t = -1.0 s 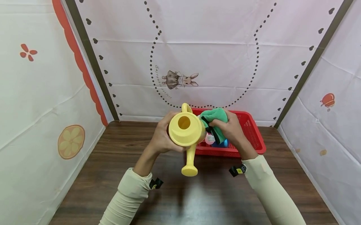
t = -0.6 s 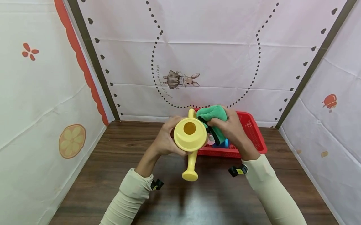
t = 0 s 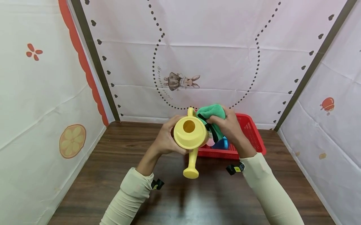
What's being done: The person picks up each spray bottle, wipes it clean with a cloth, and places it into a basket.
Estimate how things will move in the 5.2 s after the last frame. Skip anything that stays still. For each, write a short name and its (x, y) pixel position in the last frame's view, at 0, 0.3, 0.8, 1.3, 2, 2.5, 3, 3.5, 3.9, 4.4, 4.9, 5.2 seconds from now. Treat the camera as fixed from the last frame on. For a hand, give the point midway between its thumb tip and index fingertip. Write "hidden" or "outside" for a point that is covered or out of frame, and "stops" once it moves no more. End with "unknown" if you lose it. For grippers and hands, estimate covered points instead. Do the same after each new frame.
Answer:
yellow watering can: (191, 133) (189, 130) (189, 126) (187, 125) (187, 129) (187, 128) (184, 123) (179, 119) (179, 121) (173, 120) (186, 124) (189, 123)
green cloth: (212, 117) (214, 122) (212, 119) (205, 120) (207, 125) (203, 122) (206, 132) (217, 127) (206, 124) (210, 125) (213, 121) (217, 120)
left hand: (183, 135) (183, 132) (184, 124) (181, 121) (178, 121) (179, 124) (173, 119) (173, 116) (173, 121) (167, 121) (175, 117) (177, 117)
right hand: (200, 115) (203, 120) (200, 116) (194, 120) (195, 124) (192, 122) (195, 131) (205, 124) (196, 124) (200, 124) (203, 120) (207, 118)

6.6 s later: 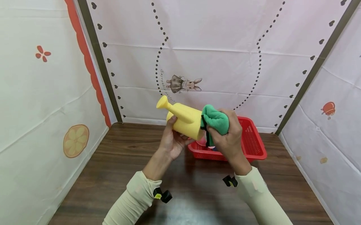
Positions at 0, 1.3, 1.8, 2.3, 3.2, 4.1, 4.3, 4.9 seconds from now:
yellow watering can: (186, 121) (187, 126) (186, 129) (183, 131) (190, 133) (189, 130) (185, 131) (178, 130)
green cloth: (215, 121) (214, 132) (217, 124) (211, 137) (222, 125) (211, 124) (201, 128) (192, 129)
left hand: (174, 116) (173, 118) (171, 117) (165, 117) (174, 127) (178, 131) stops
right hand: (205, 119) (203, 131) (206, 122) (200, 135) (211, 123) (200, 123) (190, 128) (181, 129)

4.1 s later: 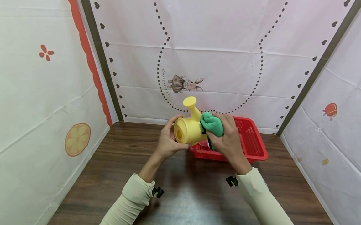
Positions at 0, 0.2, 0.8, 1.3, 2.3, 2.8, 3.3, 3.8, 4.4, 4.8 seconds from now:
yellow watering can: (190, 130) (186, 131) (179, 129) (188, 129) (185, 130) (186, 131) (180, 131) (188, 131) (187, 133) (181, 129)
green cloth: (212, 124) (202, 128) (192, 129) (209, 124) (202, 129) (206, 129) (193, 134) (210, 127) (204, 131) (194, 135)
right hand: (201, 123) (191, 128) (182, 129) (198, 123) (192, 130) (194, 128) (183, 135) (200, 126) (193, 131) (183, 136)

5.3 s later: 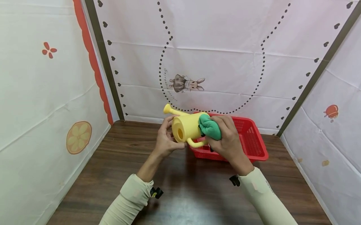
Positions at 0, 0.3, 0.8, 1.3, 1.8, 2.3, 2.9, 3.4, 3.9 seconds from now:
green cloth: (209, 128) (213, 126) (199, 134) (202, 134) (223, 122) (221, 123) (217, 134) (222, 125) (217, 134)
left hand: (175, 130) (176, 128) (179, 128) (175, 129) (172, 132) (173, 132) (167, 127) (170, 130) (168, 122)
right hand: (199, 128) (202, 126) (188, 134) (190, 134) (212, 119) (211, 119) (205, 132) (210, 122) (204, 130)

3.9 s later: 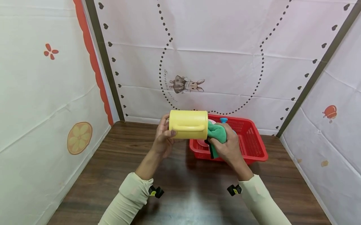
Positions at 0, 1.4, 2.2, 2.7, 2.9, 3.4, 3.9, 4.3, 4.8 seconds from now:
yellow watering can: (188, 124) (189, 129) (187, 129) (192, 133) (194, 134) (190, 125) (191, 128) (195, 133) (189, 126)
green cloth: (217, 134) (218, 136) (216, 137) (221, 125) (223, 125) (219, 134) (221, 129) (223, 124) (218, 132)
left hand: (168, 122) (170, 125) (169, 117) (174, 126) (174, 126) (169, 117) (173, 118) (176, 124) (170, 118)
right hand: (204, 131) (205, 132) (203, 135) (209, 122) (212, 121) (206, 131) (208, 126) (211, 120) (205, 129)

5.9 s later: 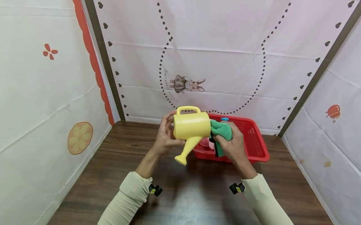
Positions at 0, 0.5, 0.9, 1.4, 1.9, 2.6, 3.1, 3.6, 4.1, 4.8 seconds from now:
yellow watering can: (191, 126) (192, 133) (187, 134) (188, 133) (190, 132) (183, 131) (189, 128) (184, 125) (187, 128) (173, 125)
green cloth: (221, 132) (214, 125) (198, 124) (204, 122) (210, 124) (196, 128) (214, 128) (196, 133) (213, 127) (201, 141)
left hand: (175, 126) (179, 134) (181, 133) (178, 133) (178, 132) (177, 130) (175, 127) (179, 127) (174, 127) (165, 125)
right hand: (209, 129) (203, 124) (188, 124) (193, 122) (199, 123) (187, 129) (203, 128) (186, 133) (203, 127) (191, 141)

